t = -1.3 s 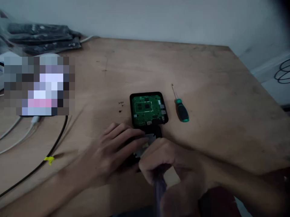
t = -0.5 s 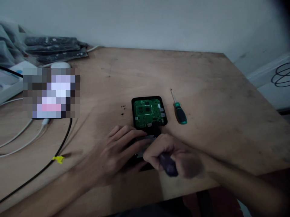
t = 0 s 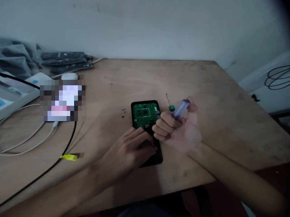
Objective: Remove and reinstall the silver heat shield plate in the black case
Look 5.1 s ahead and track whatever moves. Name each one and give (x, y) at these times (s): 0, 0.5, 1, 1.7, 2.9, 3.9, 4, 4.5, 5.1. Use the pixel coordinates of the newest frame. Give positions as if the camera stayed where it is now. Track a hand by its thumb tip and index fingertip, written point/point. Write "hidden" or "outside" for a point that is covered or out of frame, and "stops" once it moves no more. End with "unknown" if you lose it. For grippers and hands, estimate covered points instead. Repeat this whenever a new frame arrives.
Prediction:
purple-handled screwdriver: (177, 115) (176, 113) (173, 124) (167, 134) (164, 143) (165, 140) (162, 139) (162, 137) (160, 144)
left hand: (154, 151)/(158, 150) (154, 154)/(156, 153) (152, 155)/(154, 146) (149, 154)/(153, 146) (140, 157)/(143, 139) stops
right hand: (194, 91)/(180, 125) (191, 92)/(180, 125) (180, 101)/(179, 135) (173, 120)/(177, 148) (172, 125)/(165, 156) (164, 119)/(170, 161) (168, 124)/(160, 152) (168, 122)/(162, 151) (162, 125)/(165, 162)

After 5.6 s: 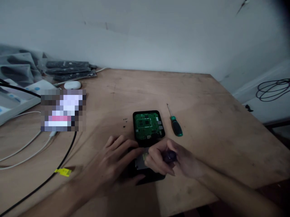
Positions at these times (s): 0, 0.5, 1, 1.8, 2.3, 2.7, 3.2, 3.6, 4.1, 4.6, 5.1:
purple-handled screwdriver: (168, 157) (166, 154) (169, 143) (171, 138) (173, 137) (174, 135) (174, 135) (173, 137) (173, 136) (172, 135) (179, 119)
left hand: (141, 170)/(146, 152) (141, 171)/(146, 153) (141, 172)/(146, 152) (140, 174)/(146, 152) (132, 169)/(143, 164) (126, 167)/(142, 159) (123, 133)/(130, 130) (120, 128)/(122, 128) (122, 129)/(123, 128) (136, 164)/(137, 155) (139, 178)/(138, 164)
right hand: (166, 136)/(171, 173) (167, 140)/(165, 166) (171, 123)/(174, 161) (177, 120)/(178, 153) (179, 121)/(179, 149) (178, 122)/(178, 146) (178, 123)/(178, 148) (180, 124)/(177, 148) (179, 123)/(177, 149) (173, 122)/(175, 146) (179, 99)/(188, 135)

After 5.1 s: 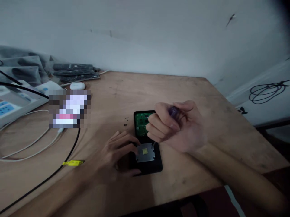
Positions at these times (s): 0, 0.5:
purple-handled screwdriver: (172, 114) (144, 133)
right hand: (172, 99)/(180, 127) (138, 123)/(151, 141)

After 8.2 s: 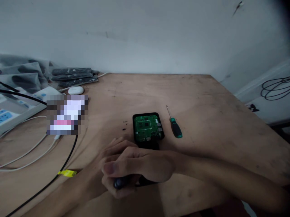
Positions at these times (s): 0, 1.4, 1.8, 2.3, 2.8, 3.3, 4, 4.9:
purple-handled screwdriver: (121, 182) hidden (120, 195) (128, 160) (138, 133) (149, 119) (170, 123) (168, 133)

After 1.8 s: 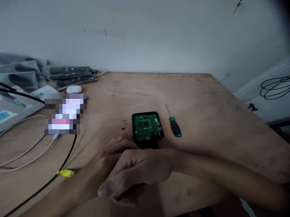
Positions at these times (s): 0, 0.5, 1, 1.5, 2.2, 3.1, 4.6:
purple-handled screwdriver: (119, 195) (127, 159) (137, 132) (148, 118) (170, 122) (167, 132) (167, 130)
right hand: outside/(131, 207) (109, 147)/(140, 174) (129, 121)/(147, 146) (139, 105)/(155, 129) (165, 109)/(174, 130) (166, 122)/(170, 138) (163, 120)/(169, 134)

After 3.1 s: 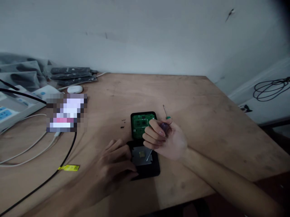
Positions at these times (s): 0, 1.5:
left hand: (135, 168)/(137, 173) (116, 135)/(119, 131)

